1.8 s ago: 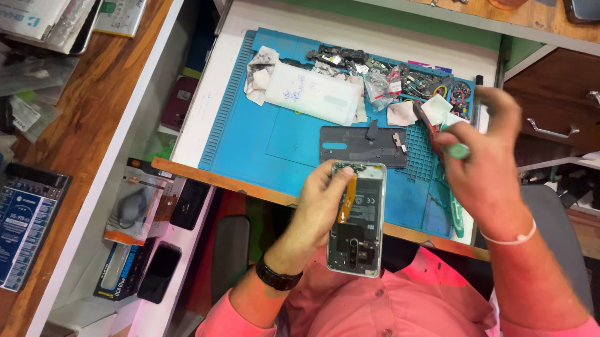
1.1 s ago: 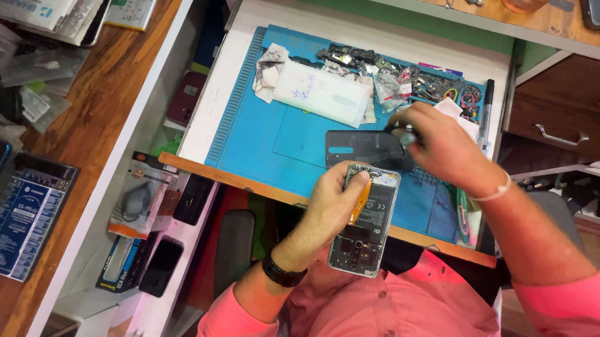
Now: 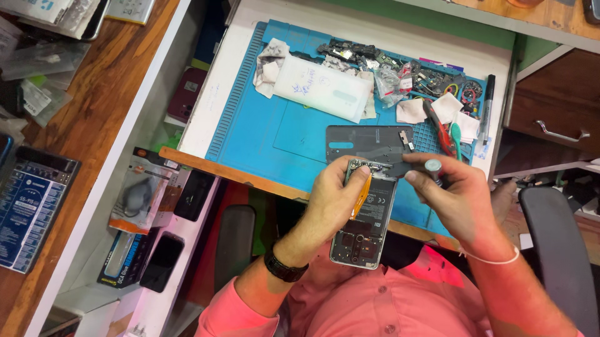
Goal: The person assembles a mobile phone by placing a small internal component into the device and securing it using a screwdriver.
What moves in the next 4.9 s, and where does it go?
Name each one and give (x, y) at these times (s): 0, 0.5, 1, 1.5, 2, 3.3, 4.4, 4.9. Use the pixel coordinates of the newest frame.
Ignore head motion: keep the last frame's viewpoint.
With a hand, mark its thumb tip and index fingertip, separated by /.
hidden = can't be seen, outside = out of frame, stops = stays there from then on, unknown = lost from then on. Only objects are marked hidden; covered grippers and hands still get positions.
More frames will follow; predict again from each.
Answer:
gray precision screwdriver: (432, 171) (419, 189) (415, 192) (418, 196) (427, 184) (417, 183) (414, 181) (411, 185)
small black speaker module: (398, 169) (386, 175) (385, 176) (385, 176) (388, 177) (389, 186) hidden hidden
left hand: (366, 168)/(370, 168) (367, 170)/(370, 172) (372, 172)/(371, 170) (373, 171)/(371, 170) (375, 173)/(374, 171) (379, 181)/(377, 178) (382, 186)/(378, 182) (378, 179)/(375, 175)
right hand: (408, 178)/(403, 162) (396, 189)/(397, 169) (396, 191)/(398, 174) (394, 188)/(396, 172) (399, 185)/(403, 171) (399, 190)/(398, 188) (391, 186)/(398, 187) (393, 184)/(392, 185)

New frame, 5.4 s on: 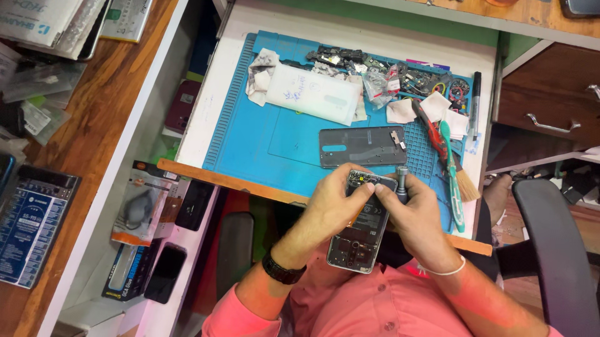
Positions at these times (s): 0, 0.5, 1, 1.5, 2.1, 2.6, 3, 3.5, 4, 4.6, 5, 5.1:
opened smartphone with orange flex cable: (361, 222) (359, 220) (357, 227) (358, 230) (395, 294) (359, 267) (351, 237) (354, 230) stops
gray precision screwdriver: (402, 184) (401, 184) (397, 192) (392, 185) (427, 251) (393, 216) (400, 198) (401, 202) (408, 200) (399, 204) (389, 210) (389, 210)
small black speaker module: hidden hidden (376, 185) (378, 188) hidden hidden hidden hidden (385, 195) hidden hidden hidden
left hand: (371, 186)/(365, 175) (372, 184)/(364, 178) (362, 182)/(365, 178) (367, 186)/(370, 182) (408, 252)/(409, 247) (368, 219)/(368, 218) (363, 195)/(364, 192) (368, 189)/(369, 183) (369, 187)/(371, 181) (369, 188)/(370, 183) (375, 191)/(372, 185) (374, 190)/(371, 185)
right hand: (380, 188)/(379, 185) (379, 186)/(380, 186) (381, 197)/(381, 182) (377, 199)/(387, 186) (416, 263)/(421, 250) (383, 223)/(384, 218) (383, 208)/(383, 200) (385, 208)/(390, 191) (391, 207)/(390, 188) (391, 212)/(389, 194) (391, 222)/(379, 194) (393, 218)/(379, 194)

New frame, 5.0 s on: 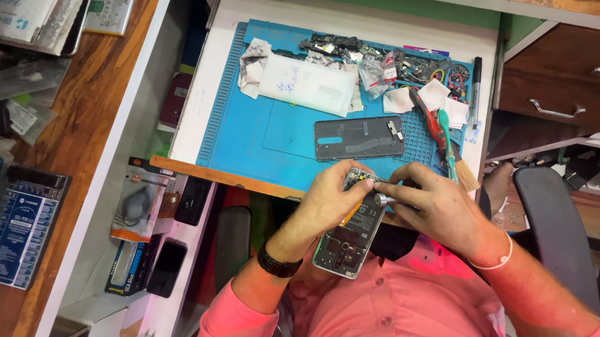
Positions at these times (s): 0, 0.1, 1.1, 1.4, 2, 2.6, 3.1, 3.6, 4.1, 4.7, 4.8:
gray precision screwdriver: (386, 201) (386, 201) (409, 181) (407, 182) (409, 182) (411, 183) (413, 184) (409, 183) (407, 182) (407, 127) (413, 127)
small black cover plate with white label: (395, 129) (395, 129) (395, 129) (395, 129) (395, 129) (395, 129) (395, 129) (395, 129) (395, 129) (409, 158) (411, 163)
right hand: (388, 213)/(376, 186) (390, 210)/(376, 185) (393, 191)/(388, 197) (392, 186)/(388, 187) (393, 189)/(389, 190) (392, 189)/(391, 195) (390, 188)/(393, 193) (391, 189)/(389, 195) (389, 187)/(388, 193) (399, 135)/(411, 130) (406, 132)/(414, 129)

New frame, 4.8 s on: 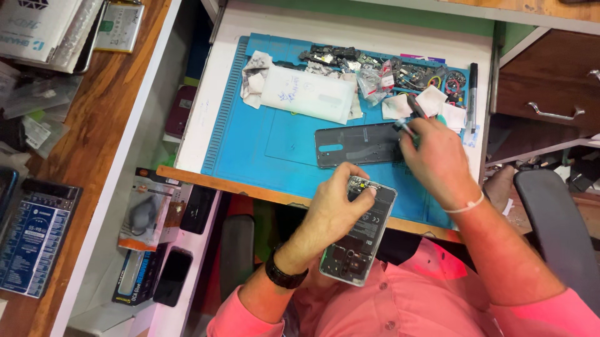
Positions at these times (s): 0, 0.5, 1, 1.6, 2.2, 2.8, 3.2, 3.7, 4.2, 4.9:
opened smartphone with orange flex cable: (358, 231) (381, 257) (382, 257) (382, 261) (383, 262) (382, 264) (385, 265) stops
gray precision screwdriver: (408, 131) (439, 181) (440, 203) (420, 215) (415, 218) (411, 227) (436, 206) (440, 213) stops
small black speaker module: (385, 195) (407, 212) (407, 213) hidden hidden hidden hidden hidden hidden hidden
small black cover plate with white label: (408, 166) (418, 191) (408, 196) (388, 204) (388, 205) (393, 209) (399, 214) stops
left hand: (376, 191)/(364, 179) (381, 210)/(389, 202) (371, 202)/(396, 195) (371, 200)/(401, 192) (380, 205)/(404, 199) (379, 201)/(405, 207) (385, 207)/(404, 209) (390, 209)/(410, 213) (392, 212)/(402, 215) (392, 223)/(403, 216)
right hand: (402, 136)/(409, 133) (432, 194)/(415, 189) (414, 208)/(417, 190) (400, 220)/(397, 198) (400, 224)/(403, 207) (404, 230)/(408, 214) (416, 216)/(414, 208) (411, 218)/(424, 215) (408, 220)/(414, 216) (412, 220)/(418, 220)

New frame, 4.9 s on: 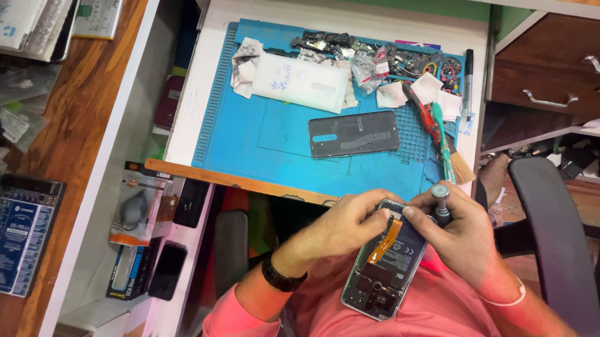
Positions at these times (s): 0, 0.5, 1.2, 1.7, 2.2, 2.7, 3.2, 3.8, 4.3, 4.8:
opened smartphone with orange flex cable: (385, 260) (392, 259) (385, 245) stops
gray precision screwdriver: (441, 205) (456, 211) (434, 161) (421, 103) (422, 107) (425, 112) (405, 155) (405, 157) (410, 166) (391, 179)
small black cover plate with white label: (394, 208) (402, 208) (392, 191) (384, 188) (384, 188) (384, 188) hidden hidden hidden hidden
left hand: (389, 214)/(400, 208) (401, 216)/(412, 217) (387, 193)/(409, 191) (381, 188)/(399, 186) (381, 189)/(397, 187) (381, 190)/(397, 186) (382, 192)/(395, 186) (383, 190)/(395, 184) (382, 189)/(394, 189) (381, 190)/(390, 198)
right hand: (409, 212)/(415, 211) (419, 211)/(423, 206) (419, 181)/(420, 167) (411, 116)/(417, 102) (408, 117)/(440, 82) (412, 117)/(449, 86) (392, 166)/(426, 123) (393, 164)/(428, 126) (392, 175)/(440, 136) (394, 190)/(409, 174)

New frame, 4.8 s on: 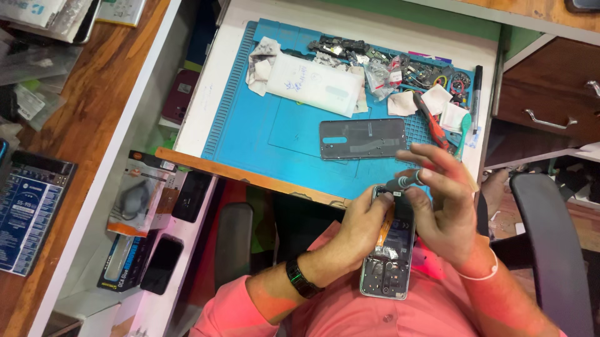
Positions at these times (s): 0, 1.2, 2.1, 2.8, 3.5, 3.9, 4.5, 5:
gray precision screwdriver: (405, 181) (403, 180) (409, 173) (417, 120) (436, 164) (435, 164) (438, 171) (425, 186)
left hand: (389, 194)/(397, 201) (387, 193)/(397, 192) (391, 193)/(401, 192) (392, 194)/(402, 190) (383, 190)/(398, 188) stops
right hand: (405, 193)/(426, 176) (397, 187)/(427, 162) (394, 190)/(435, 156) (402, 137)/(438, 102) (422, 170)/(461, 140) (419, 172)/(459, 141) (417, 181)/(473, 148) (420, 194)/(452, 178)

